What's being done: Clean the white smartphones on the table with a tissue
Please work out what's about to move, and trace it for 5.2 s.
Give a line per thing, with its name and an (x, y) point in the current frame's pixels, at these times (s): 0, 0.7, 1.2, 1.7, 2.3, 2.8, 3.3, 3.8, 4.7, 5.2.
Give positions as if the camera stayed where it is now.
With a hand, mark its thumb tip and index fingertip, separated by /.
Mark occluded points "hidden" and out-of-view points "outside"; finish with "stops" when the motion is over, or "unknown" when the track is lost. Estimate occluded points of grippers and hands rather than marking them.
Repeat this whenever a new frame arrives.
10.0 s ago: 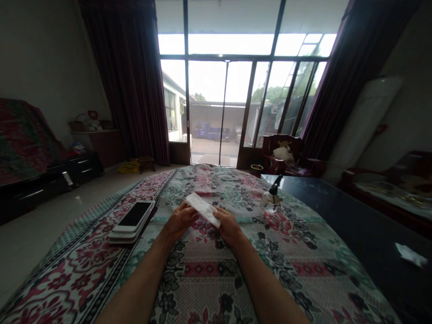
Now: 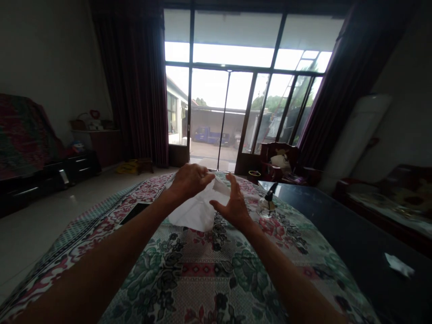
white tissue: (200, 206) (220, 200) (218, 197) (211, 201) (207, 206) (206, 201) (217, 196) (220, 197) (216, 227) (216, 229)
left hand: (211, 175)/(209, 183) (204, 233)/(206, 228) (183, 173)/(180, 174) (184, 174)/(179, 176) (180, 177)/(175, 177) (201, 166)/(199, 166) (185, 202)/(185, 203) (184, 212)/(182, 215) (185, 224)/(187, 208) (185, 227)/(190, 226)
right hand: (216, 198)/(229, 173) (235, 177)/(232, 166) (244, 174)/(240, 167) (243, 177)/(240, 177) (243, 179)/(239, 181) (223, 181)/(224, 166) (231, 169)/(231, 174) (248, 197)/(247, 200) (244, 222)/(244, 212) (246, 225)/(249, 214)

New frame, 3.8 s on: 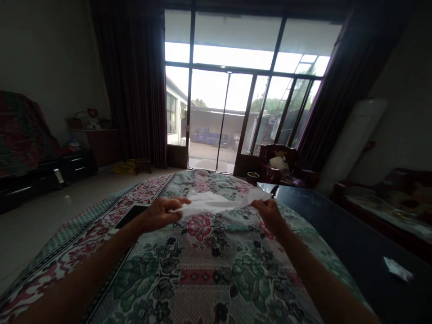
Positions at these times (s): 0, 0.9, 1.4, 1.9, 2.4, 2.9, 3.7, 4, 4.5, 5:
white tissue: (219, 201) (215, 231) (215, 233) (215, 234) (216, 216) (219, 227) (216, 229) (215, 232) stops
left hand: (182, 216)/(180, 219) (182, 228)/(185, 210) (183, 231)/(188, 230) (190, 229)/(184, 230) (191, 210)/(184, 213) (190, 233)/(189, 231) (190, 226)/(184, 231) (188, 229)/(183, 231) stops
right hand: (249, 201)/(247, 203) (244, 225)/(244, 216) (246, 229)/(248, 218) (243, 227)/(244, 228) (249, 208)/(249, 207) (251, 224)/(249, 223) (249, 227)/(254, 237) (246, 228)/(248, 233) (248, 221)/(240, 217) (216, 246)/(213, 229)

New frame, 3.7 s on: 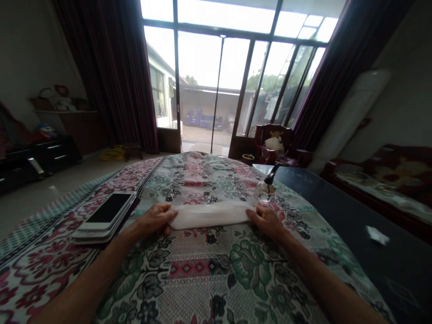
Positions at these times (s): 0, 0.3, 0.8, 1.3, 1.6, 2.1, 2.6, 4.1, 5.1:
left hand: (181, 212)/(175, 218) (179, 215)/(175, 218) (179, 218)/(178, 217) (179, 218)/(177, 218) (173, 218)/(172, 218) (219, 238)/(218, 215) (189, 223)/(192, 215) (193, 203)/(197, 203) (210, 221)/(218, 217)
right hand: (248, 209)/(253, 219) (244, 211)/(246, 216) (248, 204)/(238, 200) (211, 234)/(208, 214) (223, 236)/(221, 216) (222, 237)/(221, 216) (225, 222)/(222, 218) (201, 197)/(201, 197) (212, 189)/(217, 189)

